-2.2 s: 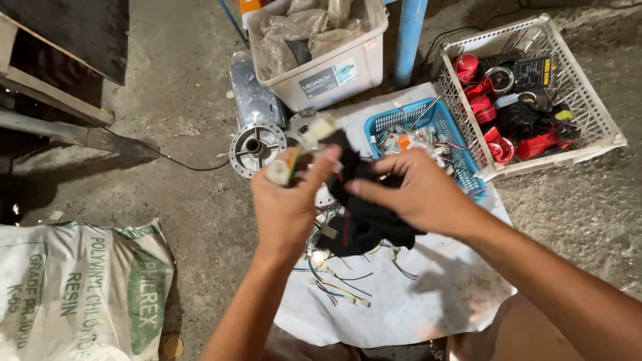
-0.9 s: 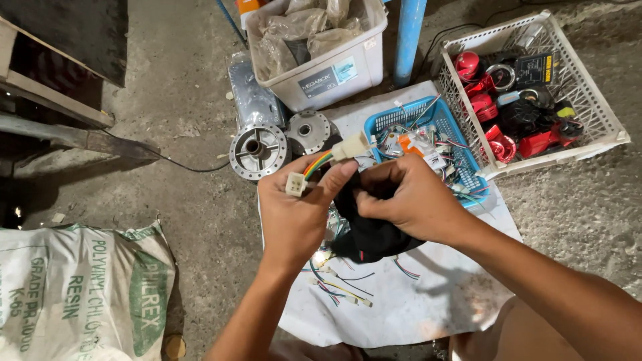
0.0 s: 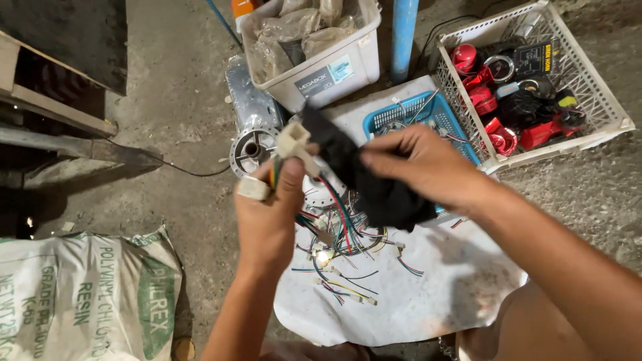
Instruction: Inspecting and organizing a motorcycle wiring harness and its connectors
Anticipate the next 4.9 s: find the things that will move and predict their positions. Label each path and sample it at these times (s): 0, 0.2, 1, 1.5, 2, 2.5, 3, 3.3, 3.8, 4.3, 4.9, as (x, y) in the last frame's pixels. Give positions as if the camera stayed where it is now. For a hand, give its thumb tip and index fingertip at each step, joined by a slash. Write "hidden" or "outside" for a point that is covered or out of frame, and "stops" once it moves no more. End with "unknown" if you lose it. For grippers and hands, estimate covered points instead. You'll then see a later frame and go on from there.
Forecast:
black cloth glove: (376, 186) (373, 212) (360, 215) (358, 211) (361, 232) (354, 208) (371, 216) (385, 212) (362, 222) (361, 204) (374, 179)
white connector with yellow, green and blue wires: (289, 145) (311, 146) (219, 128) (301, 132) (197, 115) (320, 143) (338, 152) (249, 142) (290, 142) (324, 156) (353, 163)
white connector with red, blue and black wires: (329, 191) (331, 185) (266, 206) (315, 181) (243, 172) (259, 183) (274, 193) (283, 199) (312, 195) (337, 191) hidden
white square connector plug: (253, 189) (272, 190) (206, 192) (263, 194) (185, 191) (294, 202) (294, 195) (229, 199) (262, 193) (291, 192) (319, 204)
left hand: (296, 159)/(310, 183) (315, 164)/(329, 186) (229, 146)/(255, 158) (295, 163)/(324, 162) (211, 148)/(241, 145) (328, 162)/(336, 161) (345, 170)/(335, 158) (276, 158)/(275, 154) (313, 164)/(310, 177) (347, 180)/(334, 191) (348, 189)/(356, 189)
right hand: (367, 164)/(353, 159) (349, 188)/(338, 175) (351, 216)/(341, 205) (342, 189)/(335, 176) (350, 225)/(336, 214) (344, 194)/(341, 183) (354, 201)/(348, 190) (373, 206)/(368, 200) (350, 213)/(342, 210) (347, 189)/(342, 177) (368, 146)/(370, 165)

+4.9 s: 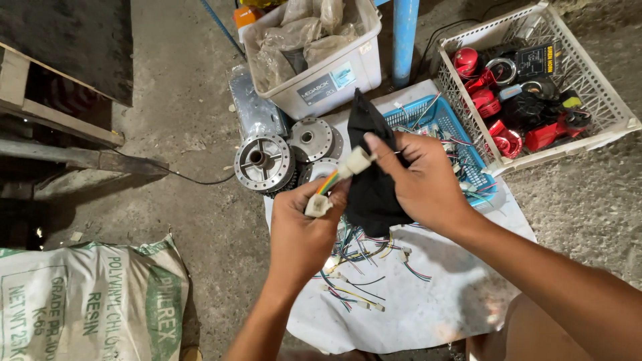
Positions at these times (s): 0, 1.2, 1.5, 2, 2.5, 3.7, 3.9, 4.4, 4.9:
black cloth glove: (371, 180) (366, 199) (385, 164) (366, 191) (373, 191) (371, 190) (372, 179) (389, 156) (386, 157)
white connector with yellow, green and blue wires: (350, 165) (332, 166) (322, 161) (336, 161) (343, 163) (341, 161) (345, 165) (334, 159) (328, 158)
white connector with red, blue and black wires: hidden (352, 159) hidden hidden hidden (338, 211) (342, 206) (336, 202) (334, 203)
white square connector plug: (318, 206) (298, 200) (290, 199) (300, 200) (307, 199) (304, 199) (310, 200) (299, 197) (295, 192)
left hand: (346, 190)/(354, 190) (336, 180)/(339, 199) (322, 173)/(335, 186) (333, 179)/(340, 204) (336, 180)/(346, 200) (345, 177)/(348, 185) (349, 179)/(352, 184) (334, 174)/(344, 180) (332, 174)/(345, 193)
right hand: (364, 148)/(367, 166) (366, 160)/(360, 167) (388, 120)/(382, 125) (358, 171)/(355, 154) (364, 173)/(359, 159) (361, 159)/(361, 154) (366, 158)/(367, 156) (388, 118)/(388, 135) (390, 110)/(390, 137)

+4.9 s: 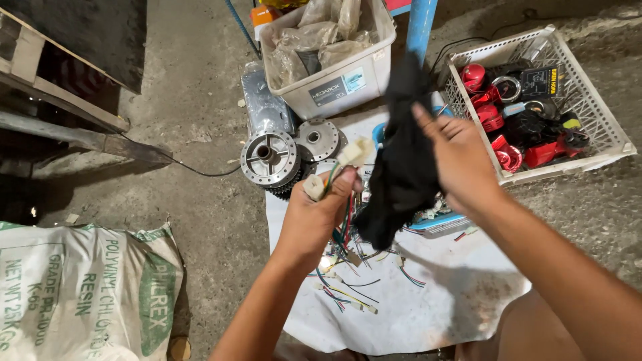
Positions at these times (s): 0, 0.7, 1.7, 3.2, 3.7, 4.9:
black cloth glove: (403, 160) (377, 193) (380, 203) (388, 228) (459, 184) (387, 210)
white connector with yellow, green and blue wires: (349, 155) (357, 158) (348, 146) (289, 138) (348, 157) (395, 149)
white connector with red, blue and black wires: (351, 201) (347, 200) (356, 179) (333, 178) (411, 118) hidden
white square connector plug: (314, 187) (320, 192) (315, 184) (269, 181) (325, 176) (344, 190)
left hand: (352, 172)/(363, 192) (351, 179)/(357, 201) (343, 163)/(353, 194) (307, 156)/(307, 153) (339, 177)/(343, 177) (364, 180)/(374, 219)
right hand: (411, 114)/(408, 141) (365, 176)/(371, 158) (376, 157)/(375, 185) (361, 208)/(365, 218) (446, 143)/(450, 148) (375, 171)/(379, 182)

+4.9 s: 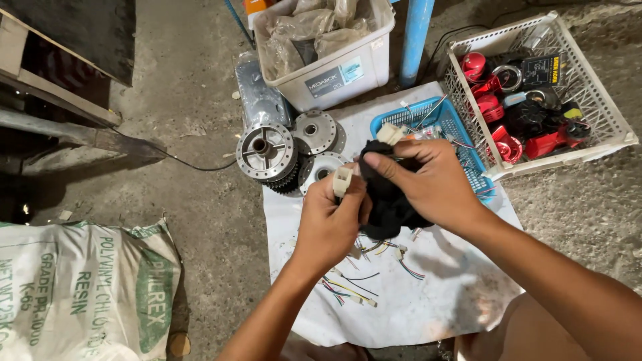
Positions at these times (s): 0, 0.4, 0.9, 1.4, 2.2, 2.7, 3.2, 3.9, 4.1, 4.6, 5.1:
black cloth glove: (386, 201) (426, 161) (378, 238) (377, 248) (394, 245) (399, 255) (409, 292) (386, 217) (397, 204) (404, 200) (393, 192)
white connector with yellow, green and blue wires: (393, 138) (438, 116) (367, 205) (357, 205) (372, 215) (378, 222) (268, 153) (378, 170) (383, 155) (376, 160) (364, 148)
white square connector plug: (342, 180) (304, 171) (324, 190) (302, 180) (325, 197) (320, 202) (224, 162) (339, 192) (342, 192) (329, 187) (333, 188)
left hand: (363, 171)/(373, 210) (316, 157)/(336, 171) (366, 173)/(364, 165) (333, 154)/(349, 152) (358, 167)/(373, 191) (358, 174)/(378, 180) (238, 131)/(267, 129) (367, 176)/(362, 211) (372, 177)/(363, 213) (366, 172)/(361, 207) (363, 166)/(370, 185)
right hand: (374, 161)/(377, 172) (430, 96)/(431, 122) (361, 199)/(364, 212) (356, 204)/(372, 240) (376, 190)/(385, 220) (361, 206)/(389, 241) (373, 271)/(399, 281) (367, 196)/(361, 176) (377, 176)/(374, 159) (384, 163)/(372, 149) (382, 143)/(375, 129)

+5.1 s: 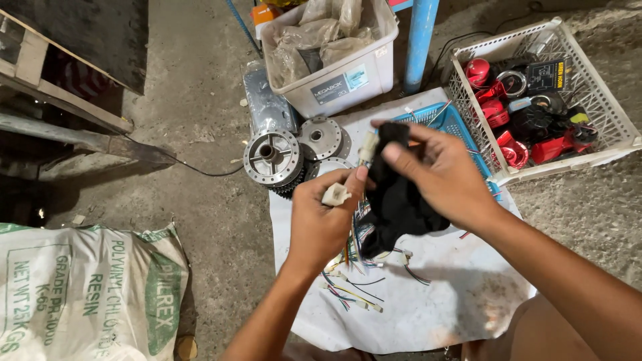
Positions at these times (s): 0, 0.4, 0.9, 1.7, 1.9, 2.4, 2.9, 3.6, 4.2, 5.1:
black cloth glove: (396, 199) (402, 195) (400, 210) (415, 188) (412, 195) (406, 198) (408, 213) (393, 235) (405, 247) (496, 244)
white connector with yellow, green and blue wires: (367, 155) (376, 157) (379, 175) (340, 140) (350, 143) (382, 170) (375, 176) (366, 189) (314, 171) (462, 150)
white square connector plug: (336, 195) (338, 201) (355, 214) (317, 204) (325, 205) (365, 211) (344, 199) (324, 197) (268, 185) (436, 172)
left hand: (366, 173)/(373, 192) (374, 178)/(377, 180) (379, 192)/(380, 180) (341, 167)/(343, 162) (353, 169)/(354, 161) (382, 182)/(389, 197) (373, 182)/(375, 216) (365, 174)/(368, 168) (302, 149)/(306, 139) (466, 172)/(455, 194)
right hand: (384, 150)/(378, 136) (400, 133)/(400, 161) (382, 166)/(380, 124) (488, 83)/(382, 106) (463, 91)/(368, 124) (387, 153)/(379, 153) (376, 179)/(375, 157) (361, 203)/(357, 206) (362, 221)/(367, 236) (467, 192)/(463, 213)

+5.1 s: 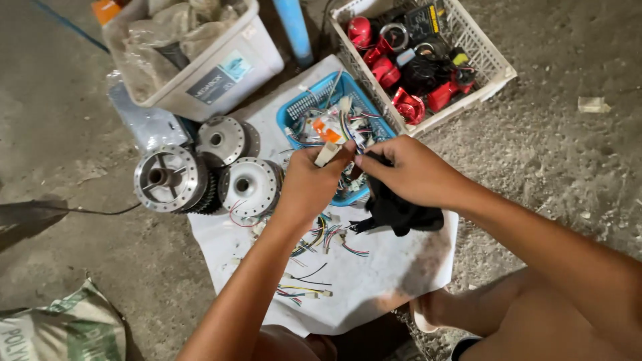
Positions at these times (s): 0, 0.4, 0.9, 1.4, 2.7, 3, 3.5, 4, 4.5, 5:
black cloth glove: (399, 209) (409, 227) (367, 216) (318, 237) (192, 245) (200, 239) (230, 258) (230, 247) (241, 233) (228, 210)
white connector with yellow, green and blue wires: (347, 122) (354, 137) hidden hidden hidden hidden hidden hidden hidden hidden
white square connector plug: (327, 153) (320, 144) (281, 137) (98, 212) (143, 261) (142, 257) (145, 255) (126, 257) (132, 258) (131, 254)
white connector with blue, green and red wires: hidden hidden (323, 186) (281, 211) (124, 220) (138, 220) (154, 230) (146, 229) (171, 223) (141, 215)
left hand: (355, 145)/(350, 171) (351, 142)/(348, 152) (298, 124)/(312, 130) (114, 185)/(150, 179) (184, 230)/(188, 218) (183, 228)/(189, 210) (195, 218)/(190, 223) (164, 213)/(177, 220) (167, 215)/(188, 226) (150, 221)/(170, 190)
right hand: (361, 166)/(364, 186) (372, 210)/(385, 215) (345, 214)/(349, 197) (286, 227)/(299, 229) (200, 235)/(170, 207) (206, 239)/(175, 208) (219, 227)/(190, 213) (209, 219)/(204, 216) (229, 207)/(221, 198) (215, 176)/(209, 163)

